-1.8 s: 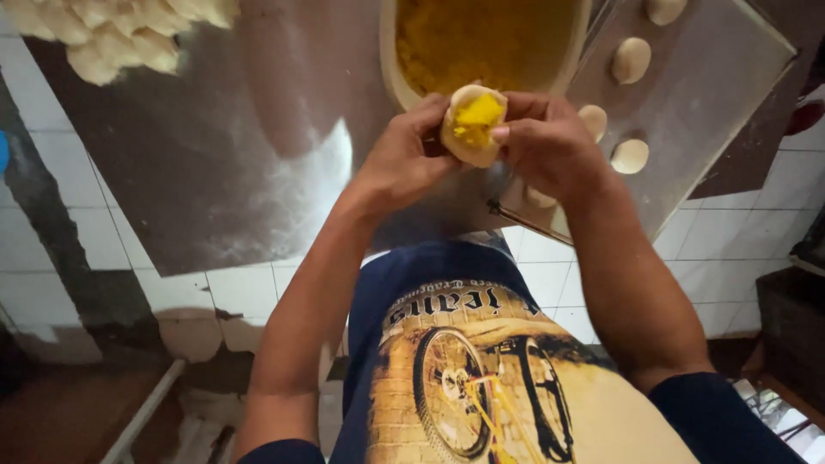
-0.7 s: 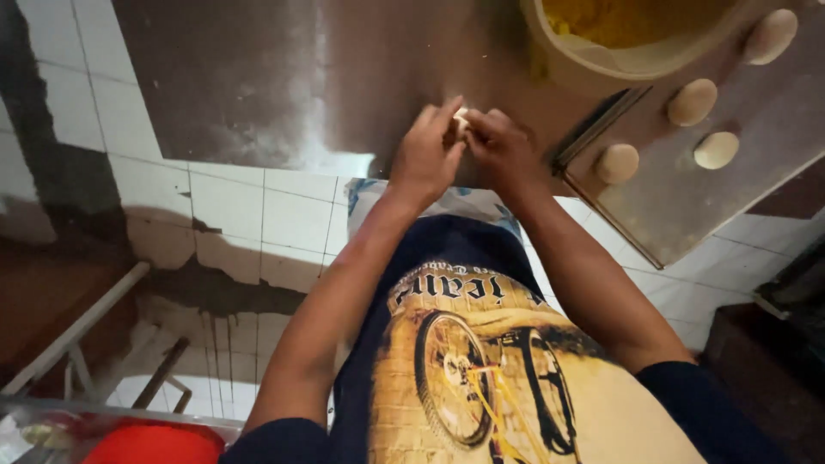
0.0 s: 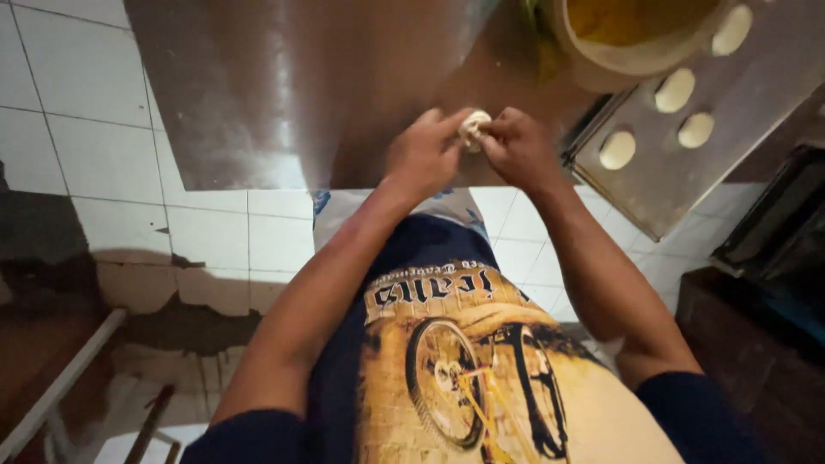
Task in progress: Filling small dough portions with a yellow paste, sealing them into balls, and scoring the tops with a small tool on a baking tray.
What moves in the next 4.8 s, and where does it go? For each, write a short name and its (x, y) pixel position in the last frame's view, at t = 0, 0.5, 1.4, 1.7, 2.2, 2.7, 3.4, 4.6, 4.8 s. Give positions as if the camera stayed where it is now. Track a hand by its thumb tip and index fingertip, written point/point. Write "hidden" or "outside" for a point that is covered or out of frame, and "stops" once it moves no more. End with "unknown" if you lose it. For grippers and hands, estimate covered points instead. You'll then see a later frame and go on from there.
filled dough ball: (474, 129) (461, 137) (657, 154) (715, 159) (642, 120) (723, 165) stops
left hand: (454, 141)/(465, 118) (331, 139)/(337, 144) (326, 137)/(324, 136) (347, 186)/(343, 189) (326, 160)/(330, 165) (350, 62)/(366, 74) (362, 66)/(379, 74) (625, 20)/(593, 4) (598, 38)/outside
right hand: (484, 133)/(476, 122) (460, 82)/(477, 46) outside (665, 191)/(710, 174) (616, 124)/(654, 114) (579, 75)/(571, 76) outside (652, 18)/outside outside

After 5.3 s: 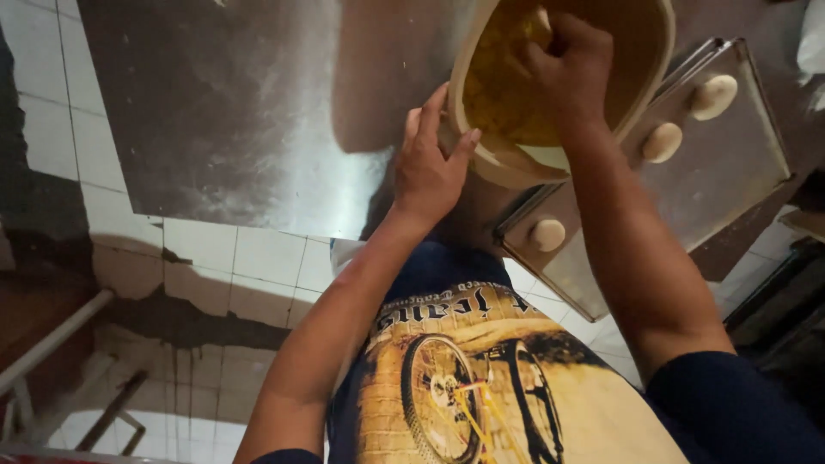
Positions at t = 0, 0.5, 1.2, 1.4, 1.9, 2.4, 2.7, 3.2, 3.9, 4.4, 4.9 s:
filled dough ball: (538, 31) (487, 107) (406, 229) (399, 243) (398, 216) (400, 207) (403, 214) (419, 214) (448, 215) (671, 196) (673, 179)
filled dough ball: hidden hidden hidden hidden hidden hidden hidden hidden hidden (399, 168) (548, 202)
left hand: (472, 132)/(447, 87) (454, 139)/(436, 82) (394, 265)/(419, 215) (380, 244)/(403, 224) (391, 211)/(399, 206) (401, 217)/(404, 211) (390, 220)/(403, 205) (306, 176)/(309, 150) outside (406, 169)/(391, 132) (542, 197)/(542, 196)
right hand: (524, 38)/(546, 52) (519, 19)/(532, 27) (415, 227)/(422, 205) (401, 228)/(400, 219) (396, 214)/(402, 200) (417, 225)/(407, 215) (410, 220)/(408, 213) (376, 164)/(407, 132) (445, 223)/(467, 195) (635, 234)/(653, 225) (555, 231)/(579, 178)

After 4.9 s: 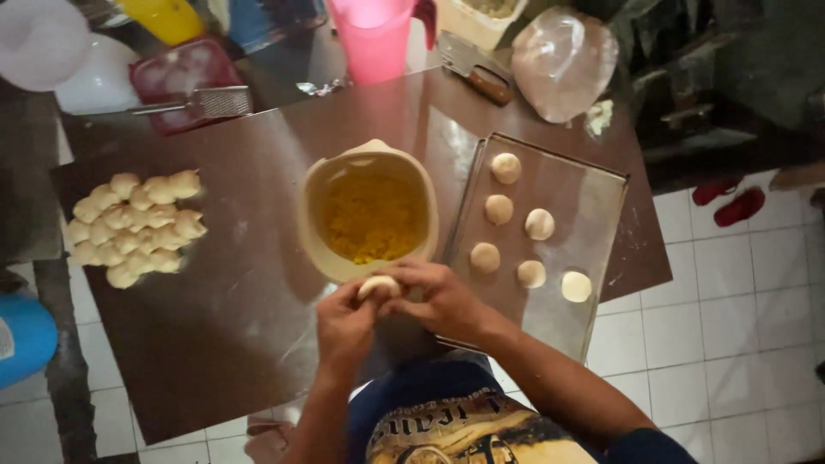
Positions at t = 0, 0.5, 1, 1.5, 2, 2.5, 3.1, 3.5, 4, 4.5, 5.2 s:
filled dough ball: (379, 287) (362, 296) (336, 192) (349, 189) (375, 250) (384, 293) (314, 341) (279, 359) (295, 358) (296, 355) (285, 365)
left hand: (382, 286)/(384, 285) (330, 275)/(349, 279) (327, 271)/(298, 235) (320, 266)/(297, 228) (382, 282)/(376, 236) (400, 319)/(377, 263) (316, 364)/(307, 327) (272, 363)/(269, 349) (304, 366)/(304, 360) (296, 371)/(292, 354) outside
right hand: (384, 305)/(379, 263) (383, 292)/(375, 302) (329, 233)/(338, 198) (352, 195)/(358, 205) (378, 246)/(370, 237) (384, 295)/(384, 290) (319, 345)/(317, 329) (282, 365)/(282, 343) (304, 368)/(296, 357) (309, 362)/(302, 357) (277, 343)/(279, 329)

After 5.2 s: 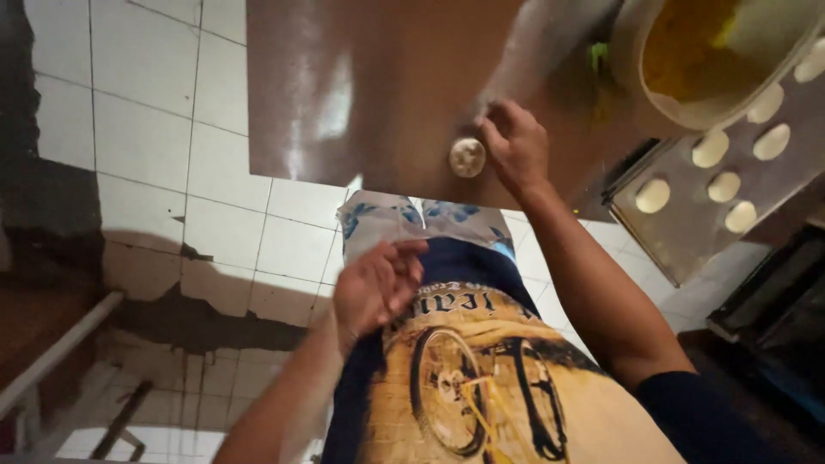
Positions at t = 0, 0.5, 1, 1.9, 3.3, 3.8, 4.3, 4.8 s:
filled dough ball: (467, 157) (712, 149) (793, 172) stops
filled dough ball: hidden hidden hidden hidden (698, 58) outside outside (712, 78)
left hand: (383, 237)/(421, 242) (484, 214)/(495, 216) (559, 230)/(555, 224) (496, 135)/(494, 133) (725, 0)/(704, 25) (640, 74)/(608, 34) (651, 72)/(624, 39) (668, 119)/(698, 64)
right hand: (470, 127)/(479, 111) (721, 168)/(723, 137) (756, 190)/(802, 172) (707, 13)/(699, 4) (688, 57)/(672, 73) (631, 33)/outside outside/(698, 13) (740, 73)/(722, 53)

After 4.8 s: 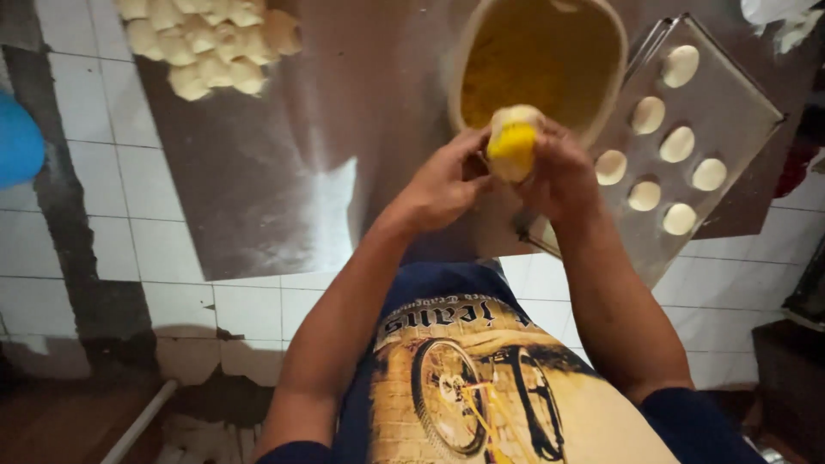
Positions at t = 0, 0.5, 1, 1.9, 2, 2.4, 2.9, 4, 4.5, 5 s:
filled dough ball: (513, 142) (408, 217) (421, 205) (425, 212) (420, 211) (420, 221) (419, 235) (674, 106) (681, 106) (687, 106)
left hand: (493, 181)/(497, 134) (398, 237)/(406, 186) (411, 214)/(417, 193) (420, 222)/(424, 208) (403, 225)/(404, 202) (280, 246)/(281, 232) (356, 216)/(361, 204) (366, 225)/(349, 226) (392, 218)/(375, 219) (329, 224)/(330, 220)
right hand: (530, 135)/(516, 120) (408, 219)/(405, 208) (416, 211)/(420, 191) (431, 220)/(423, 217) (428, 213)/(419, 206) (401, 173)/(415, 140) (416, 235)/(433, 209) (635, 120)/(684, 100) (648, 80)/(635, 72) (275, 56)/(285, 38)

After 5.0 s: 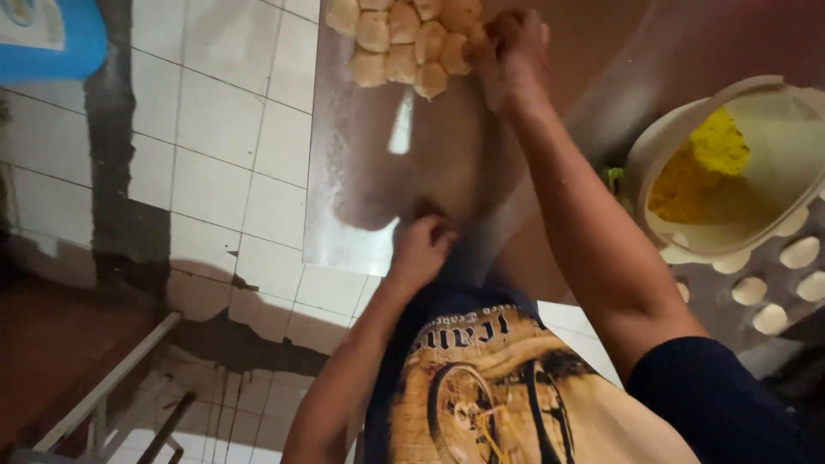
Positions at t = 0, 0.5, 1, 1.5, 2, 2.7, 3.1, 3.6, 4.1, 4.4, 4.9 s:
filled dough ball: (482, 49) (634, 113) (717, 240) (708, 180) (702, 136) (665, 283) (587, 302) (553, 272) (518, 257) (520, 259) hidden
left hand: (454, 235)/(452, 228) (507, 194)/(492, 167) (735, 210)/(713, 220) (660, 211)/(626, 169) (668, 212)/(630, 165) (650, 311)/(684, 263) (566, 316)/(610, 284) (540, 272)/(553, 261) (512, 267)/(516, 261) (512, 263)/(526, 256) (365, 243)/(367, 227)
right hand: (477, 51)/(492, 34) (634, 118)/(669, 106) (704, 233)/(702, 246) (639, 177)/(674, 140) (690, 147)/(701, 156) (713, 298)/(674, 272) (585, 296)/(581, 282) (548, 277)/(555, 257) (532, 279)/(522, 272) (528, 269)/(521, 264) (515, 215)/(545, 190)

